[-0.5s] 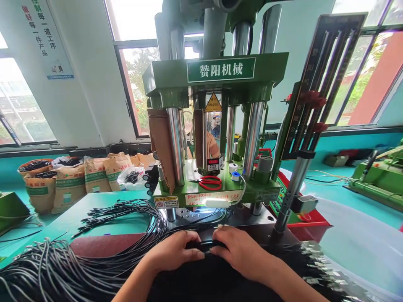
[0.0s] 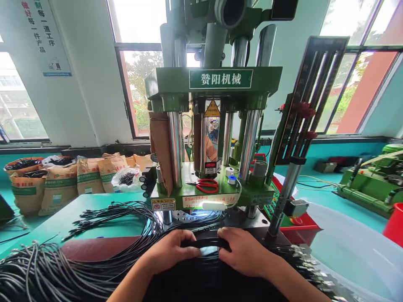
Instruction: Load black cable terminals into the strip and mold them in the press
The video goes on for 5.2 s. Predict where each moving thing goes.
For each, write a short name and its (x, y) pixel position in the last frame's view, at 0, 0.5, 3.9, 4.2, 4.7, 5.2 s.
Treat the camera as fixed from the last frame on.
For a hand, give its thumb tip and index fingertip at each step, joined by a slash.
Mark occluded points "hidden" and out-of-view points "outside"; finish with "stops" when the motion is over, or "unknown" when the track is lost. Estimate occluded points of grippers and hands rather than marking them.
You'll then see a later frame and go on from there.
large bundle of black cables: (208, 256) (213, 257) (210, 278) stops
dark metal holder strip: hidden hidden (272, 272) (261, 270) (258, 271) (270, 275)
left hand: (201, 250)/(196, 248) (194, 262)/(196, 240) (273, 299)/outside outside (272, 300)/outside outside/(253, 300)
right hand: (221, 247)/(218, 238) (260, 245)/(250, 239) (288, 283)/(266, 274) (268, 271)/(252, 262) (267, 278)/(249, 262) (282, 280)/(265, 271)

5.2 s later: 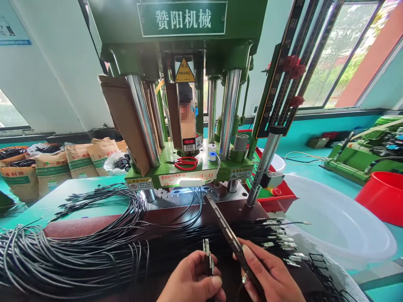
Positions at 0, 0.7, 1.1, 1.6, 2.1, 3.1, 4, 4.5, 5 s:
dark metal holder strip: (234, 243) (229, 246) (229, 247) (229, 248) (228, 247) (230, 247) (231, 250) stops
small bunch of black cables with silver terminals: (208, 262) (217, 258) (214, 258) (213, 257) (214, 257) (208, 256) (202, 252) (213, 259) (213, 257)
left hand: (223, 276)/(217, 264) (241, 269)/(232, 275) (240, 270)/(229, 280) (239, 267)/(228, 278) (238, 267)/(229, 276) (228, 253)/(221, 265) (211, 240)/(209, 251) (222, 254)/(214, 264) (221, 247)/(217, 265)
right hand: (242, 247)/(232, 240) (238, 250)/(224, 243) (238, 252)/(222, 242) (238, 254)/(222, 242) (237, 255)/(222, 242) (239, 252)/(224, 244) (241, 256)/(227, 249) stops

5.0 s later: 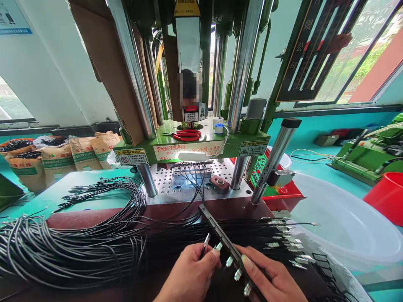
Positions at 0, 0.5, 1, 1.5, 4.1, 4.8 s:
dark metal holder strip: (231, 249) (231, 250) (235, 249) hidden (234, 239) (234, 213)
small bunch of black cables with silver terminals: (214, 255) (216, 256) (214, 262) (216, 261) (221, 258) (222, 224)
left hand: (223, 247)/(219, 264) (224, 245)/(219, 263) (203, 231)/(202, 232) (215, 240)/(209, 251) (212, 227)/(200, 242) (204, 194)/(200, 194)

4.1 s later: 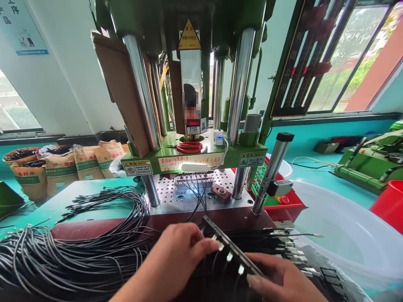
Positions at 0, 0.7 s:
dark metal holder strip: (237, 250) (236, 223)
small bunch of black cables with silver terminals: (224, 268) (225, 234)
left hand: (215, 237)/(204, 252) (207, 204)/(202, 203)
right hand: (247, 271)/(232, 255) (246, 232)/(248, 237)

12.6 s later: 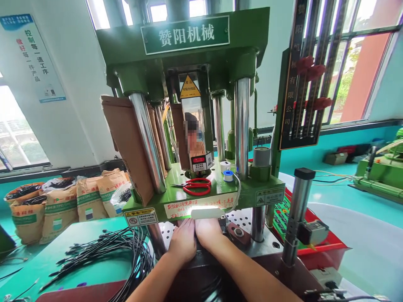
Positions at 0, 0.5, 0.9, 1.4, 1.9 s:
small bunch of black cables with silver terminals: (213, 281) (218, 270) (214, 288) (219, 259) (218, 257)
left hand: (193, 236)/(196, 220) (201, 228)/(207, 222) (199, 231)/(204, 225) (203, 230)/(203, 218) (203, 230)/(203, 217)
right hand: (189, 220)/(191, 214) (206, 220)/(207, 218) unknown

